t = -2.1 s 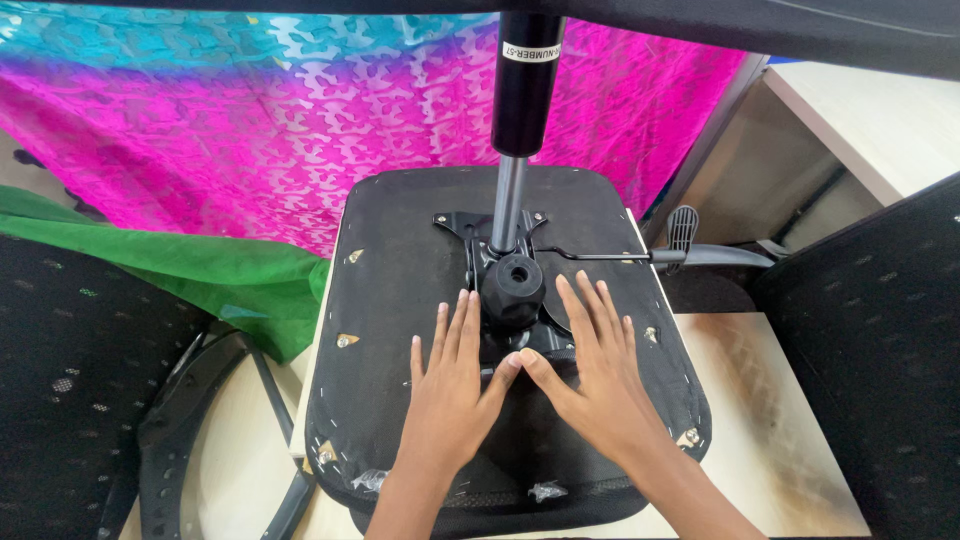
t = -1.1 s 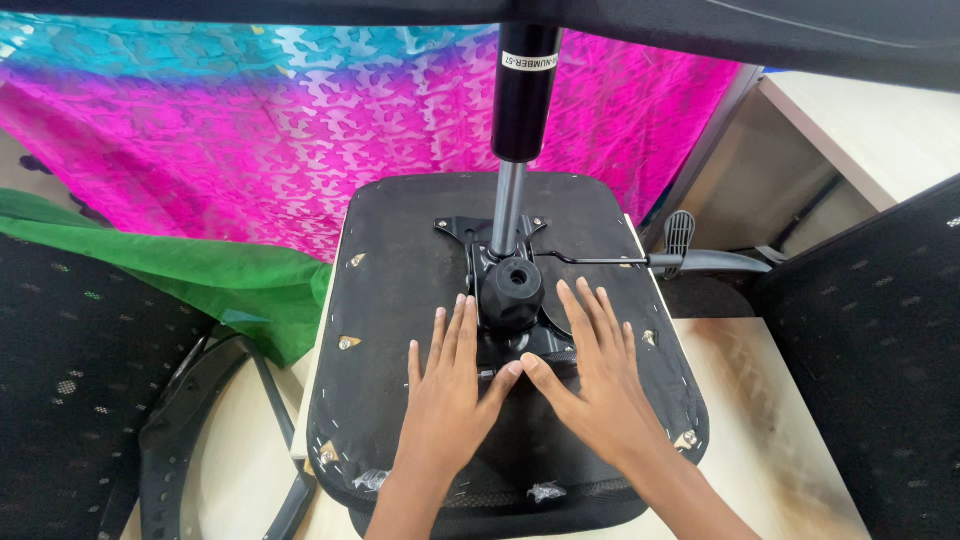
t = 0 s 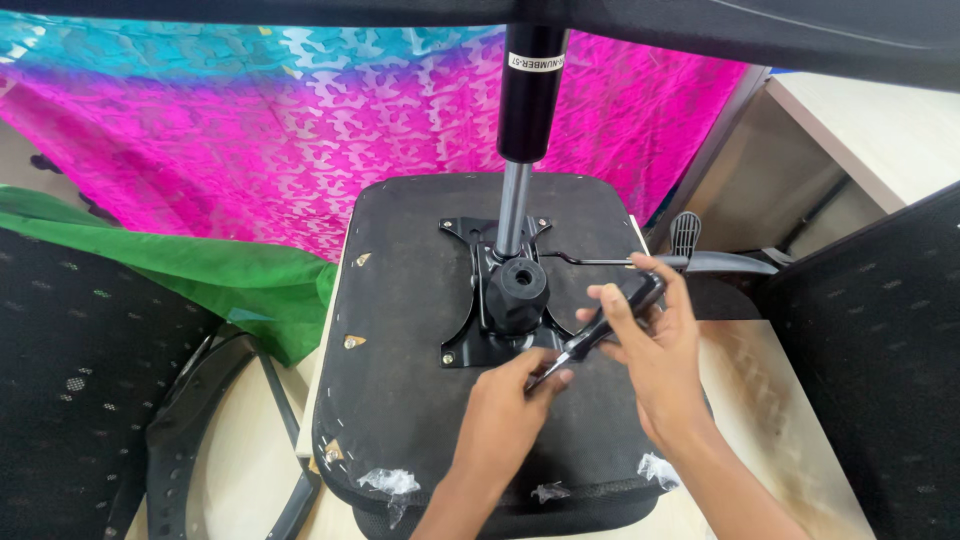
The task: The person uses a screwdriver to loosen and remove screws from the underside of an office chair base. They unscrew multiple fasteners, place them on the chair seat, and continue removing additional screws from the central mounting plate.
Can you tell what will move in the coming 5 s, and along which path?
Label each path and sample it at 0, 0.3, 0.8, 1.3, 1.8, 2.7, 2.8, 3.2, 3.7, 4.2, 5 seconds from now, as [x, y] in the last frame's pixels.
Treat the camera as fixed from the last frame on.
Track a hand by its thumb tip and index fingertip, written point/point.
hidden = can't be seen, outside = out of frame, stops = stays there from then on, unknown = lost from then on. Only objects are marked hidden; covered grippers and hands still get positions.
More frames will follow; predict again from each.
black-handled screwdriver: [594, 332] [651, 305] [638, 302] [628, 293] [620, 291] [620, 293] [617, 298] stops
left hand: [568, 377]/[557, 360] [580, 397]/[566, 345] [579, 391]/[565, 351] [580, 391]/[558, 349] [581, 389]/[561, 347] [580, 390]/[562, 346] [580, 390]/[561, 346] [580, 389]/[562, 346] [602, 342]/[581, 293] [621, 323]/[611, 280] [621, 328]/[612, 280]
right hand: [611, 295]/[632, 263] [659, 273]/[702, 242] [638, 271]/[678, 240] [653, 257]/[681, 209] [651, 246]/[648, 211] [645, 254]/[652, 215] [633, 253]/[637, 228] [642, 253]/[647, 222] [615, 264]/[629, 230] [619, 270]/[639, 231] [642, 278]/[636, 243]

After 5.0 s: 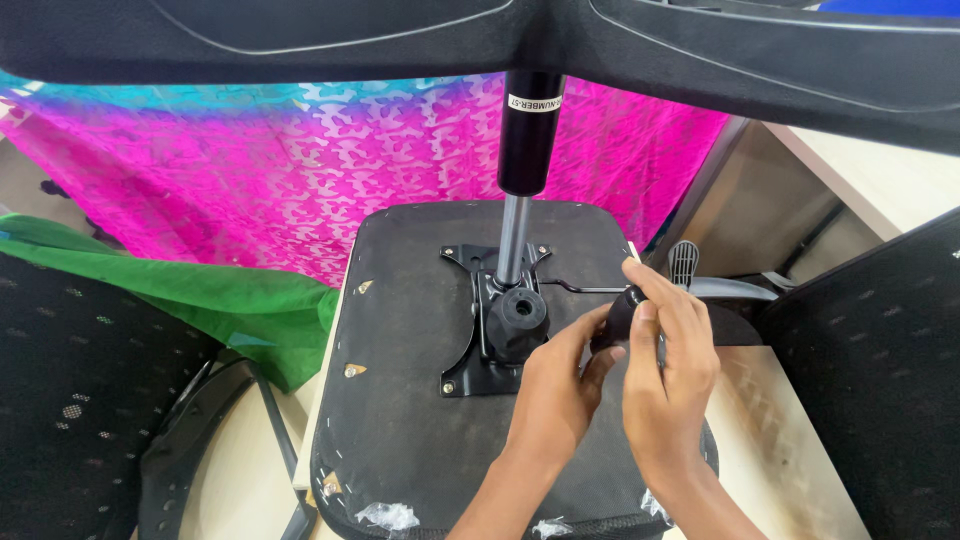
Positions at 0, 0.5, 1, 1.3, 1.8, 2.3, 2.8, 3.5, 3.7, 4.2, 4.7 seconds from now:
right hand: [638, 306]/[632, 272] [635, 308]/[633, 271] [627, 311]/[630, 275] [609, 308]/[629, 266] [619, 305]/[639, 265] [636, 316]/[658, 270] [640, 320]/[641, 280] [608, 319]/[635, 278] [642, 316]/[648, 278] [648, 318]/[646, 278] [636, 321]/[645, 275]

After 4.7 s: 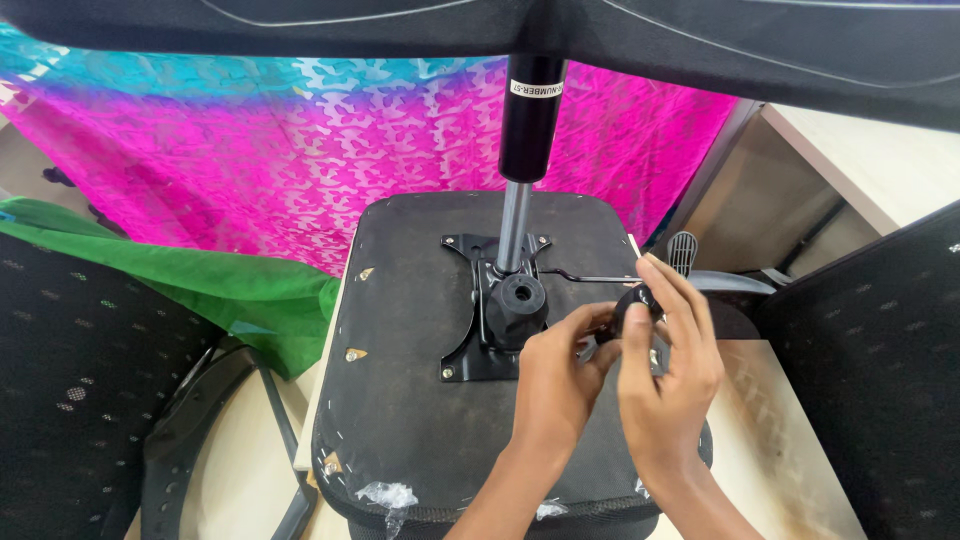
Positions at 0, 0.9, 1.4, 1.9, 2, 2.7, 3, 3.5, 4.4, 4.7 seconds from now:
right hand: [635, 309]/[644, 263] [639, 303]/[648, 263] [620, 306]/[639, 269] [619, 302]/[639, 274] [623, 301]/[649, 263] [630, 301]/[647, 266] [648, 307]/[670, 262] [653, 312]/[664, 272] [640, 310]/[676, 264] [627, 304]/[647, 268]

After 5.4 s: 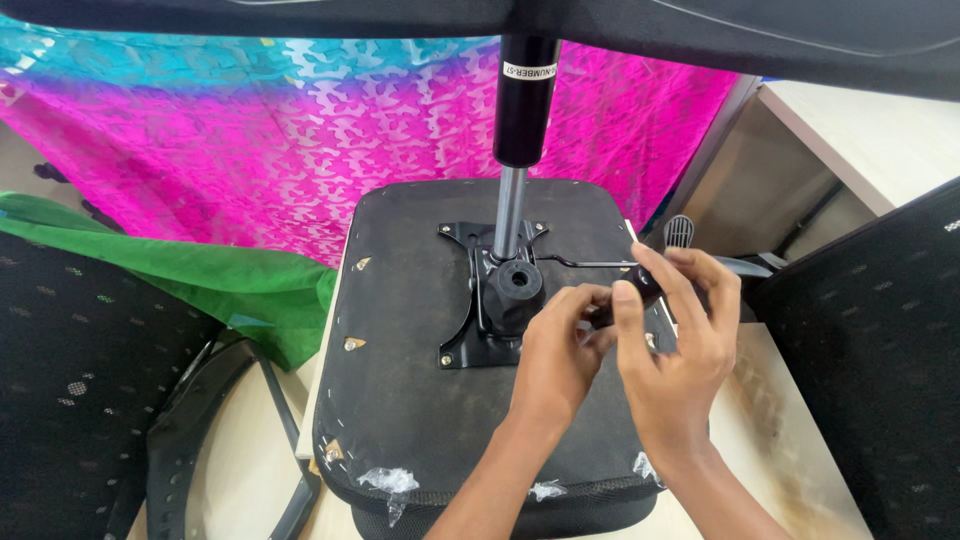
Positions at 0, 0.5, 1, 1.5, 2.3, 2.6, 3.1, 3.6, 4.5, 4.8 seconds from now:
black-handled screwdriver: [607, 310] [607, 311] [608, 310] [613, 306] [610, 308] [622, 302] [618, 302] [618, 305] [617, 301] [621, 295]
left hand: [616, 332]/[609, 295] [619, 331]/[609, 298] [624, 327]/[611, 292] [631, 323]/[619, 288] [618, 333]/[608, 297] [618, 329]/[617, 291] [623, 321]/[609, 286] [621, 325]/[624, 277] [624, 319]/[615, 281] [631, 319]/[622, 272]
right hand: [627, 292]/[643, 257] [619, 289]/[640, 251] [621, 287]/[646, 246] [639, 283]/[662, 239] [621, 281]/[647, 247] [649, 272]/[664, 232] [638, 276]/[659, 236] [634, 277]/[660, 237] [628, 274]/[670, 232] [643, 283]/[661, 235]

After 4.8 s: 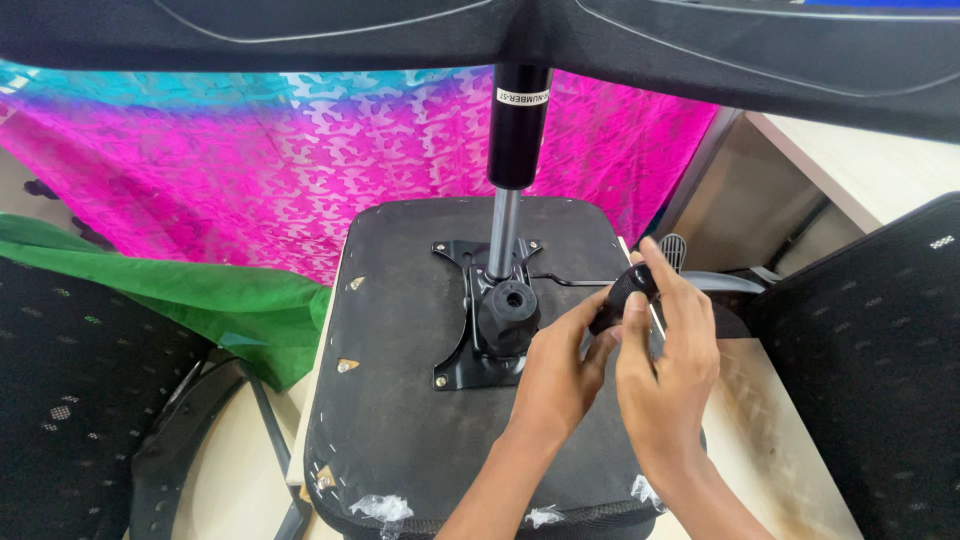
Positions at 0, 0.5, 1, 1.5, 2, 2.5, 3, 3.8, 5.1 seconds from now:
black-handled screwdriver: [610, 310] [612, 313] [611, 315] [611, 314] [610, 315] [607, 316] [605, 314] [601, 317] [626, 323]
left hand: [621, 333]/[612, 287] [618, 339]/[615, 283] [617, 339]/[615, 295] [617, 335]/[613, 293] [620, 338]/[610, 298] [617, 337]/[606, 300] [612, 338]/[602, 297] [612, 337]/[598, 300] [580, 377]/[571, 363]
right hand: [631, 299]/[647, 252] [630, 292]/[645, 248] [625, 289]/[651, 249] [623, 286]/[660, 249] [622, 289]/[651, 252] [617, 288]/[641, 252] [613, 289]/[654, 242] [609, 293]/[636, 251] [648, 290]/[670, 254]

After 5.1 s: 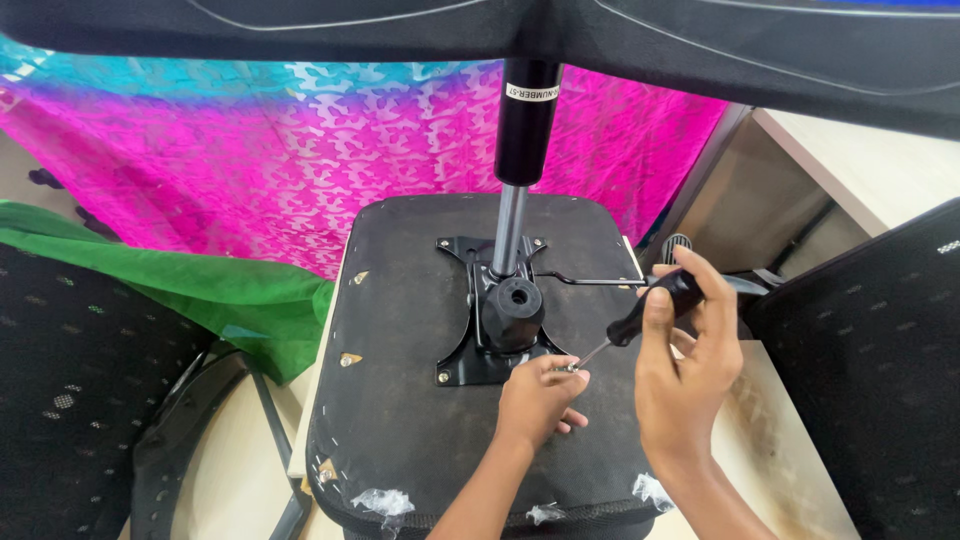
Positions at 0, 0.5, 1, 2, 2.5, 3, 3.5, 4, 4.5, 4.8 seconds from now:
black-handled screwdriver: [633, 321] [616, 323] [536, 332] [458, 317] [449, 316] [457, 311] [461, 304] [461, 307] stops
silver screw: [566, 369] [522, 386] [507, 385] stops
left hand: [584, 375]/[575, 361] [520, 391]/[520, 380] [469, 370]/[462, 364] [442, 383]/[430, 366] [433, 347]/[426, 316] [472, 321]/[450, 277] [474, 318]/[460, 277] [459, 321]/[455, 276] [466, 327]/[458, 292] [476, 328]/[462, 289]
right hand: [655, 288]/[678, 253] [636, 298]/[660, 261] [560, 306]/[577, 265] [446, 289]/[441, 245] [452, 286]/[446, 228] [461, 281]/[456, 229] [470, 270]/[467, 215] [469, 276]/[465, 215] [469, 280]/[456, 232] [464, 281]/[463, 226]

